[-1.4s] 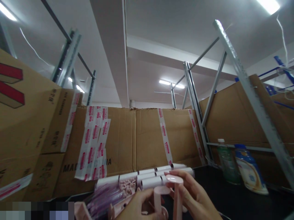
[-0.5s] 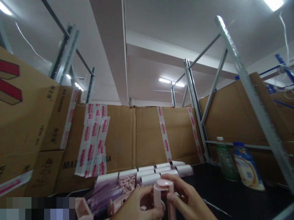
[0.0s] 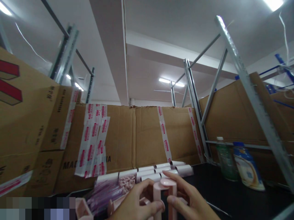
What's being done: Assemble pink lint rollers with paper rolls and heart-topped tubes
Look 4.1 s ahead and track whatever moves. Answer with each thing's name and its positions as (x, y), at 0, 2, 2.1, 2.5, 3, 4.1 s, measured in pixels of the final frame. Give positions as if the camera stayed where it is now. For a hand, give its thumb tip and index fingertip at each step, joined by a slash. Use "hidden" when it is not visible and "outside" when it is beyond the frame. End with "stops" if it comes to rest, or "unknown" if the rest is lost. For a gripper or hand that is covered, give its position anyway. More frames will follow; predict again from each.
pink roller frame: (172, 199) (173, 196) (176, 194) (200, 171) (192, 176) (193, 182)
pink roller frame: (157, 200) (159, 195) (162, 195) (193, 174) (189, 177) (190, 181)
left hand: (162, 207)/(164, 192) (161, 197)/(159, 191) (158, 190)/(157, 188) (151, 185)/(152, 187) (149, 188)/(150, 191) (124, 168)/(128, 172)
right hand: (168, 198)/(161, 174) (156, 204)/(156, 193) (160, 197)/(159, 189) (189, 167)/(189, 160) (200, 182)/(191, 173) outside/(130, 192)

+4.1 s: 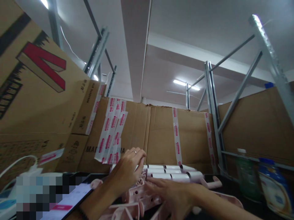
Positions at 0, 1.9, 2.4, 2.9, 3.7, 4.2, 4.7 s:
pink roller frame bunch: (145, 197) (159, 212) (165, 210) (169, 210) (207, 166) (215, 177) (223, 189)
left hand: (143, 158)/(147, 162) (147, 186)/(147, 188) (147, 183)/(149, 184) (148, 184)/(150, 185) (167, 215)/(167, 199) outside/(166, 213) (158, 203)/(159, 197)
right hand: outside/(145, 181) (172, 217)/(170, 210) (169, 209)/(167, 203) (177, 206)/(171, 204) (207, 169)/(207, 168) unknown

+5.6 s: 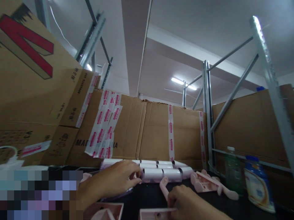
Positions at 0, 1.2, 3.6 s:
pink roller frame: (106, 212) (106, 212) outside
pink roller frame: (86, 177) (86, 177) (90, 195)
left hand: (140, 181)/(140, 181) (141, 181)/(140, 182) (80, 194)/(85, 195)

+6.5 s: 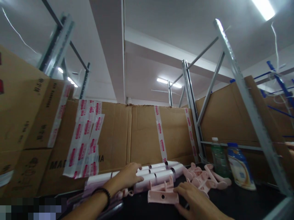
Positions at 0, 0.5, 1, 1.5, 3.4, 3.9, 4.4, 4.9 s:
white paper roll: (146, 182) (146, 182) (147, 181) (146, 182) outside (124, 218) outside outside
left hand: (143, 177)/(142, 171) (143, 178)/(141, 173) (142, 179)/(140, 176) (141, 179)/(138, 177) outside (126, 193)/(126, 191) outside/(136, 205) outside/(141, 216)
right hand: (181, 205)/(173, 196) (180, 202)/(175, 193) (181, 203)/(175, 193) (182, 204)/(174, 194) outside unknown

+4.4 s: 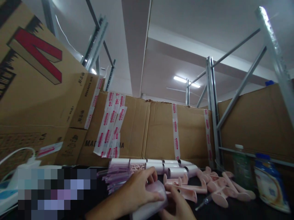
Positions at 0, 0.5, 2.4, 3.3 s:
white paper roll: (149, 206) (156, 211) (147, 209) (145, 209)
translucent purple roller cover: (152, 197) (157, 203) (155, 184) (141, 173)
left hand: (161, 201)/(157, 185) (161, 213)/(162, 195) (160, 182)/(157, 171) (147, 158)/(142, 152)
right hand: (157, 211)/(158, 192) outside/(160, 203) (150, 219)/(152, 195) (145, 217)/(140, 196)

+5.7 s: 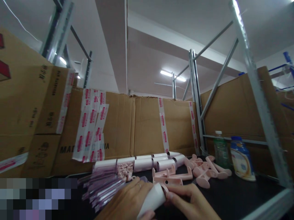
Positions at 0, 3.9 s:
white paper roll: (152, 200) (152, 193)
left hand: (150, 219)/(157, 195) (158, 202)/(159, 165)
right hand: (166, 194)/(159, 192) outside/(149, 164)

